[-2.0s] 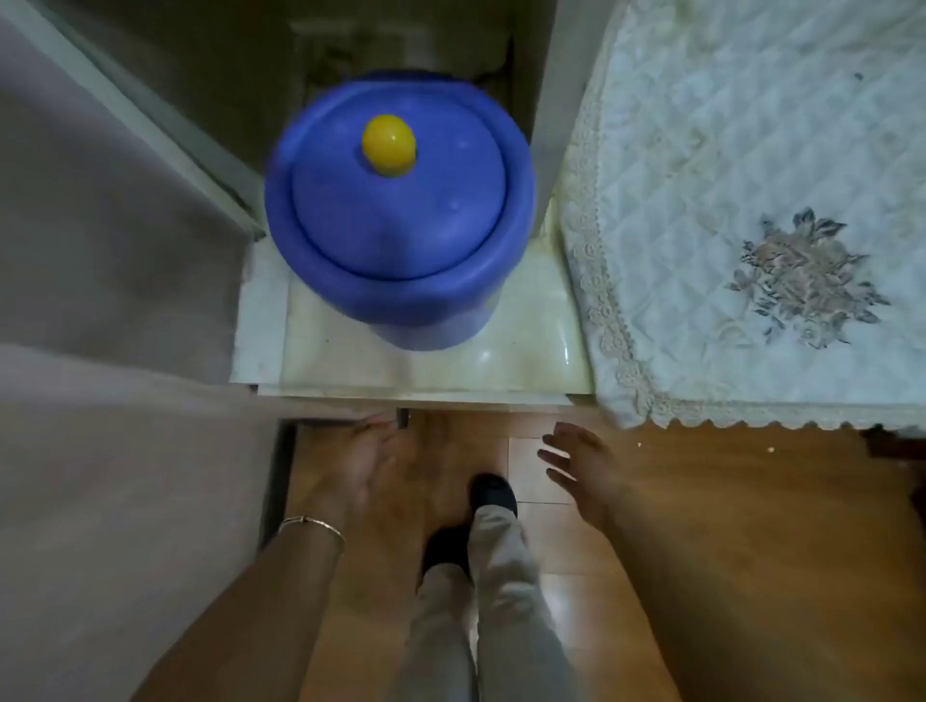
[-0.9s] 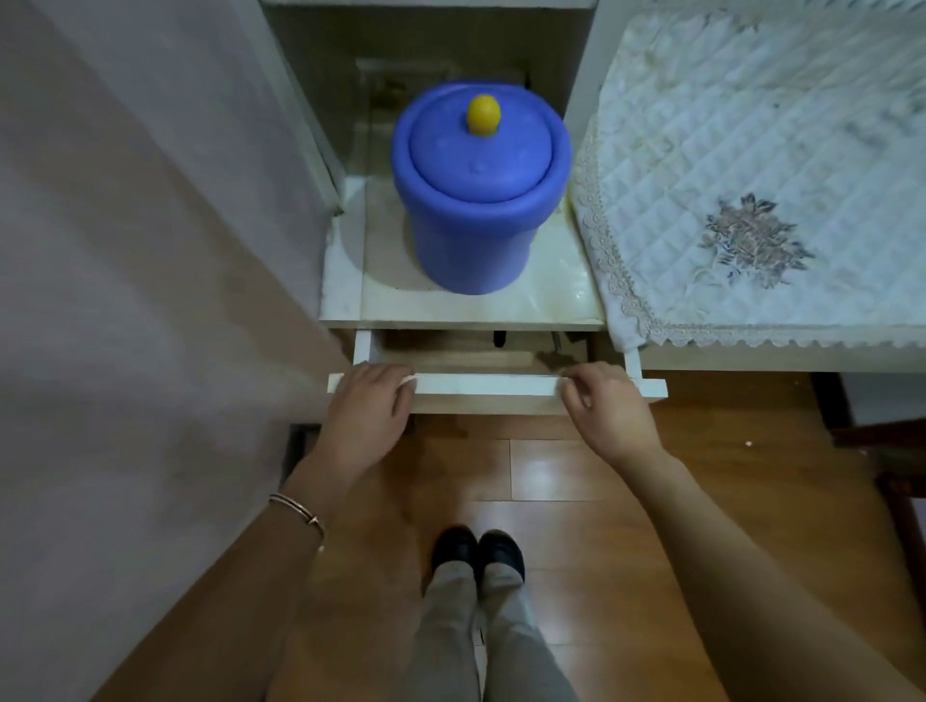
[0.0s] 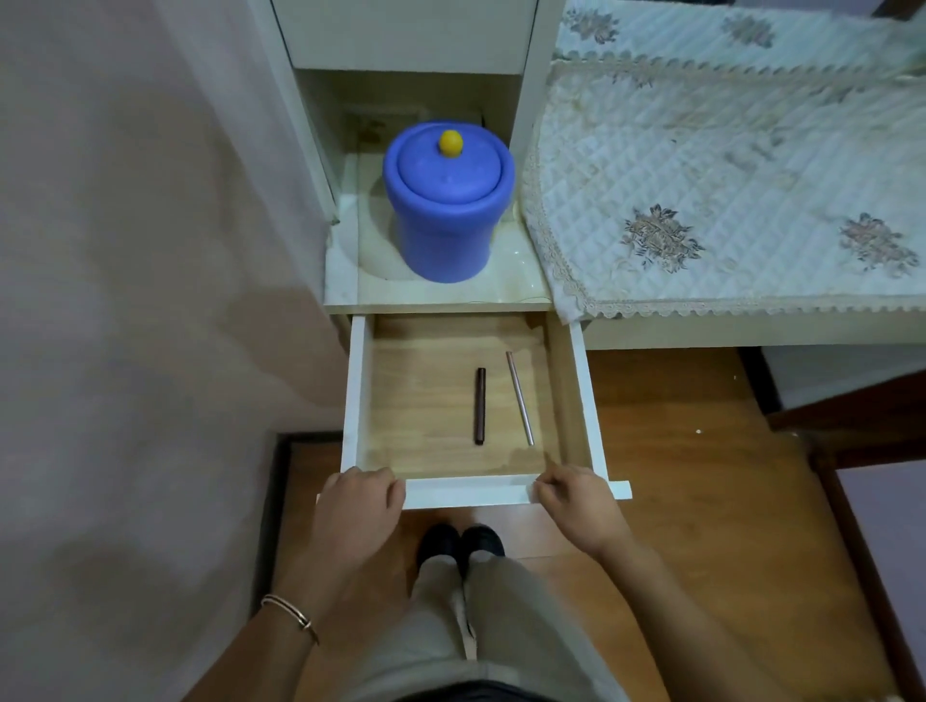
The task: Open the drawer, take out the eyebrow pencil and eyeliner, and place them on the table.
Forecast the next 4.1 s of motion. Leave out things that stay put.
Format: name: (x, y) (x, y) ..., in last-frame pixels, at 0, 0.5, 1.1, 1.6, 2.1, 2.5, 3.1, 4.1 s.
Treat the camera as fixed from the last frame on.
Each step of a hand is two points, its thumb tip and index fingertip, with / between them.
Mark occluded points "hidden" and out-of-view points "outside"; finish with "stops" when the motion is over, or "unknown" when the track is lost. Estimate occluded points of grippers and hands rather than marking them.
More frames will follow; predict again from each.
small white wooden drawer: (472, 420) (460, 415) (460, 415) (460, 415) (460, 415) (460, 415) (472, 419) (458, 354)
black eyeliner pen: (479, 405) (479, 405) (477, 398) (572, 227) (573, 218) (581, 209) stops
thin silver eyebrow pencil: (519, 398) (521, 377) (521, 365) (631, 221) stops
left hand: (397, 473)/(384, 503) (480, 398)/(472, 396) (488, 369)/(479, 368) (585, 195)/(572, 197) (580, 189)/(559, 190) (554, 258)/(552, 253) (410, 499)/(411, 482) (395, 362)/(382, 302)
right hand: (540, 483)/(536, 493) (527, 403)/(526, 406) (514, 373)/(521, 370) (626, 218)/(632, 208) (631, 206)/(625, 206) (627, 246)/(621, 237) (550, 507)/(555, 499) (531, 358)/(525, 297)

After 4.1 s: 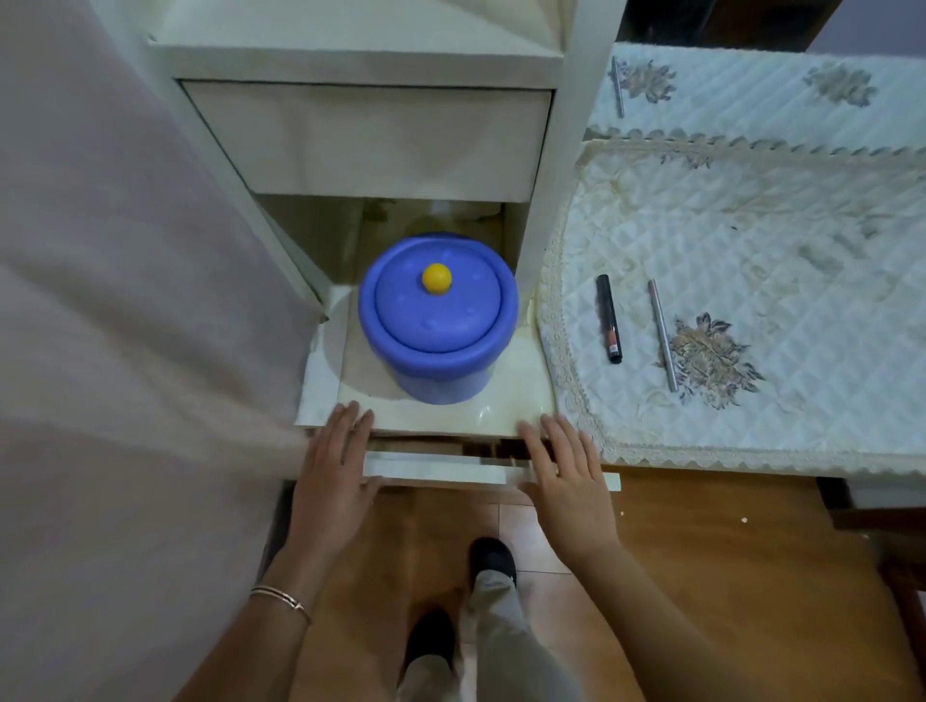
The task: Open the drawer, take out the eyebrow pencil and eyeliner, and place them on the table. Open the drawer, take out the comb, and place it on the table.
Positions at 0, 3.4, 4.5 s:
small white wooden drawer: (456, 463) (427, 448) (427, 448)

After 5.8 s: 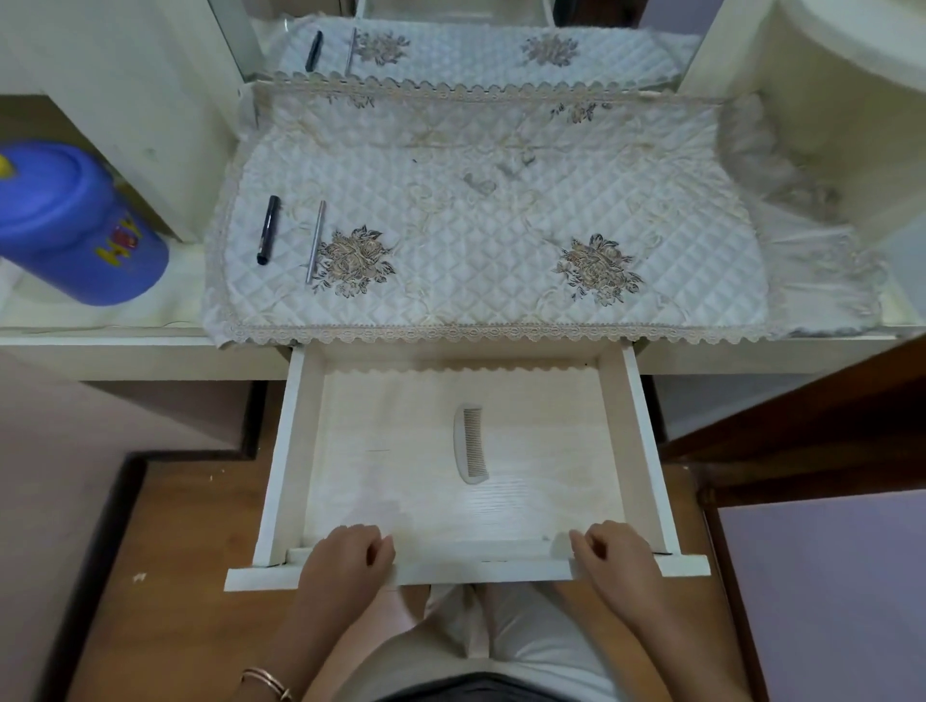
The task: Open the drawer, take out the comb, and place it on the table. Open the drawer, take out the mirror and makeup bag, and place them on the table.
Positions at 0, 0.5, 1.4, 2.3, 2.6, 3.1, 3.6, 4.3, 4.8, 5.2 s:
wide white wooden drawer: (466, 470) (461, 456) (461, 456) (461, 456) (464, 445) (466, 414) (467, 376) (463, 373) (459, 365) (459, 365)
white comb: (470, 444) (470, 444) (453, 365) (455, 240) stops
left hand: (388, 537)/(368, 568) (381, 511)/(366, 535) (363, 485)/(366, 500) (371, 486)/(371, 502) (387, 517)/(374, 523) (394, 457)/(375, 428) (390, 382)/(379, 389) (396, 374)/(380, 371) unknown
right hand: (572, 530)/(598, 567) (513, 496)/(518, 512) (447, 369)/(445, 368) (496, 384)/(487, 365) (539, 509)/(553, 528) (539, 481)/(556, 435) (530, 380)/(550, 393) (540, 393)/(542, 370) (626, 580)/(636, 586) unknown

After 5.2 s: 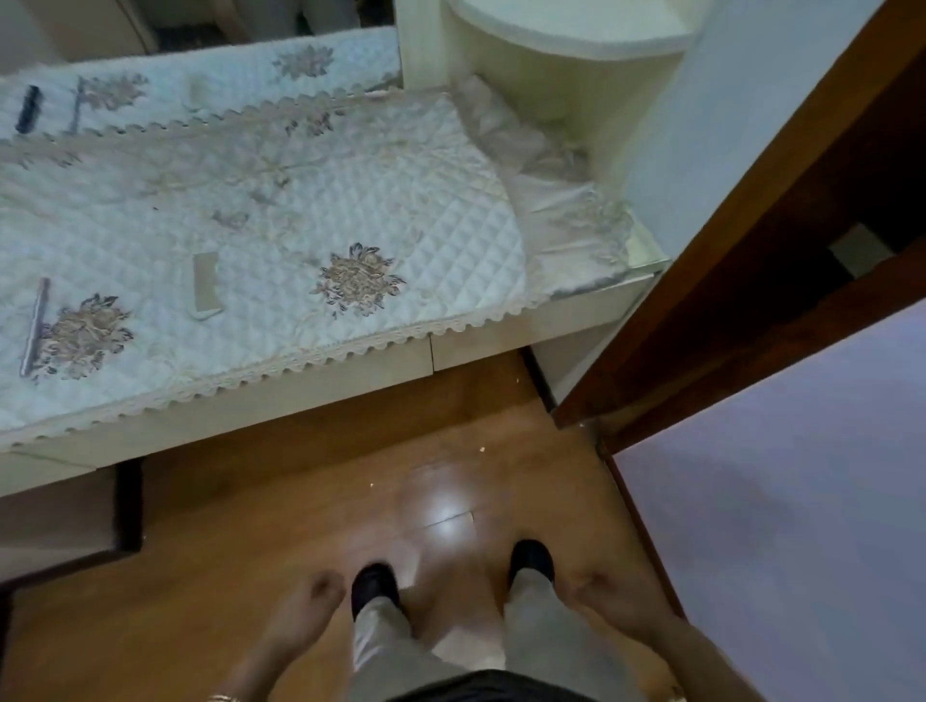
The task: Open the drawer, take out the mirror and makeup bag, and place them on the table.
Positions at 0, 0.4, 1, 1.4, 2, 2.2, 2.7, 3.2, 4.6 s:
small white wooden drawer: (535, 326) (535, 326) (535, 326) (535, 326) (549, 332) (557, 348) (574, 335) (597, 369) (572, 373)
yellow hand mirror: hidden hidden hidden hidden hidden (495, 355) (495, 355) (495, 355) (516, 387)
white makeup pouch: hidden hidden hidden hidden hidden (562, 356) (562, 356) (562, 356) (586, 401)

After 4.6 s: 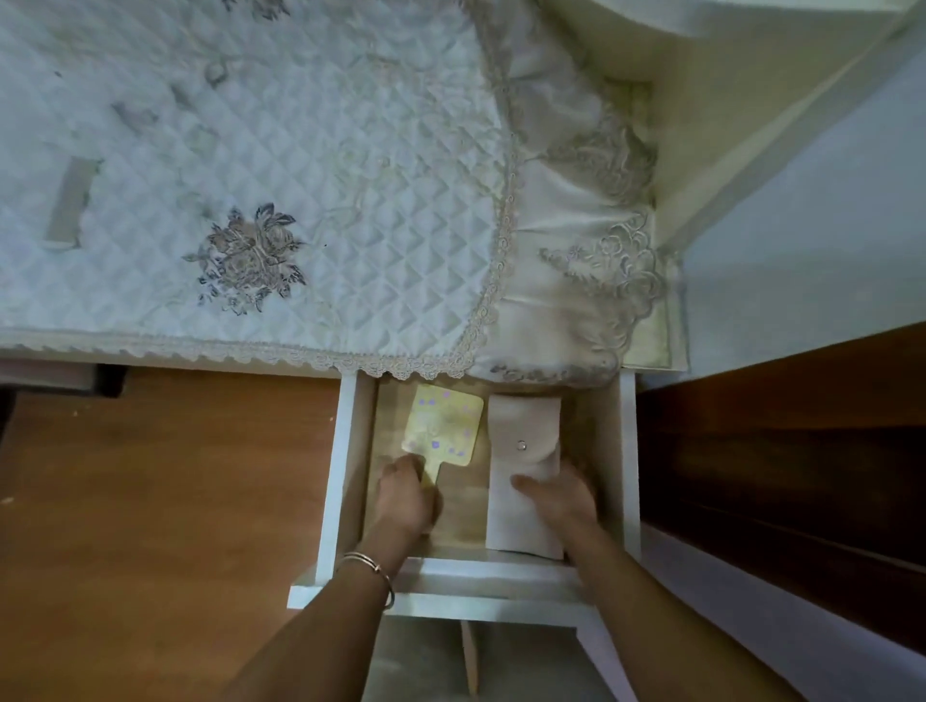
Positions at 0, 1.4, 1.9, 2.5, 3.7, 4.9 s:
small white wooden drawer: (480, 492) (480, 492) (480, 492) (480, 492) (491, 424) (489, 360)
yellow hand mirror: (440, 434) (305, 287) (245, 198) (239, 192) stops
white makeup pouch: (524, 475) (463, 360) (391, 225) (383, 209) stops
left hand: (427, 487)/(418, 464) (289, 364)/(292, 355) (220, 242)/(217, 235) (364, 477)/(387, 457) (405, 485)/(404, 410) (335, 495)/(342, 479)
right hand: (514, 476)/(553, 462) (447, 369)/(448, 357) (394, 220)/(416, 202) (525, 515)/(528, 495) (553, 496)/(585, 404) (569, 493)/(571, 456)

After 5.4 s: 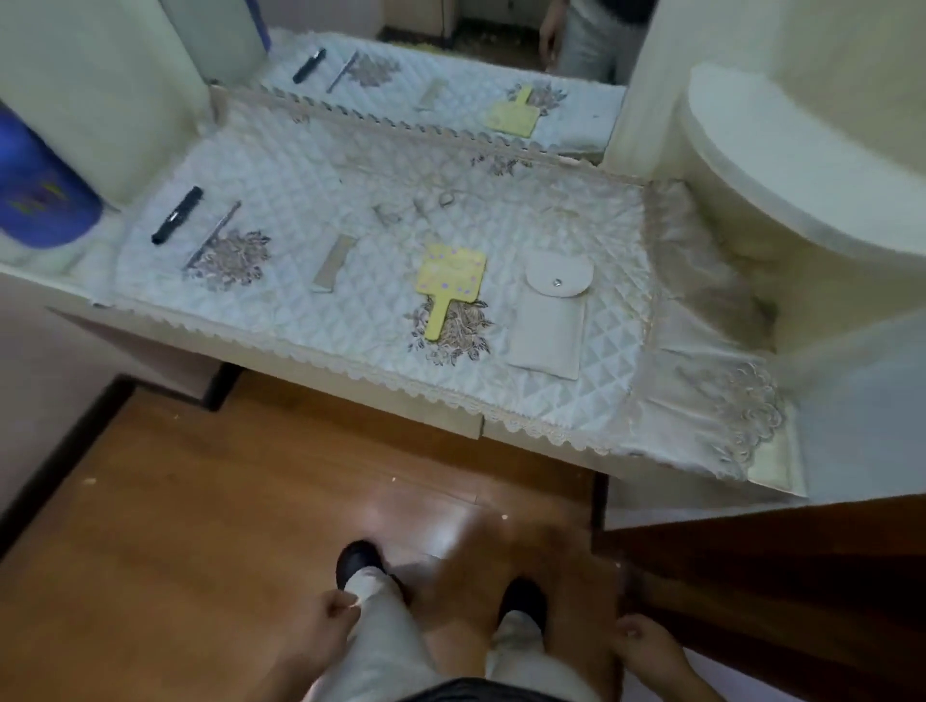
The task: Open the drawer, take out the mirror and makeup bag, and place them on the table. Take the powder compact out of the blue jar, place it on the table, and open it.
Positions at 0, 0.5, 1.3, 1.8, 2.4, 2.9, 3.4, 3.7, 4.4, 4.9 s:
left hand: (357, 614)/(357, 611) (93, 651)/(87, 661) outside unknown

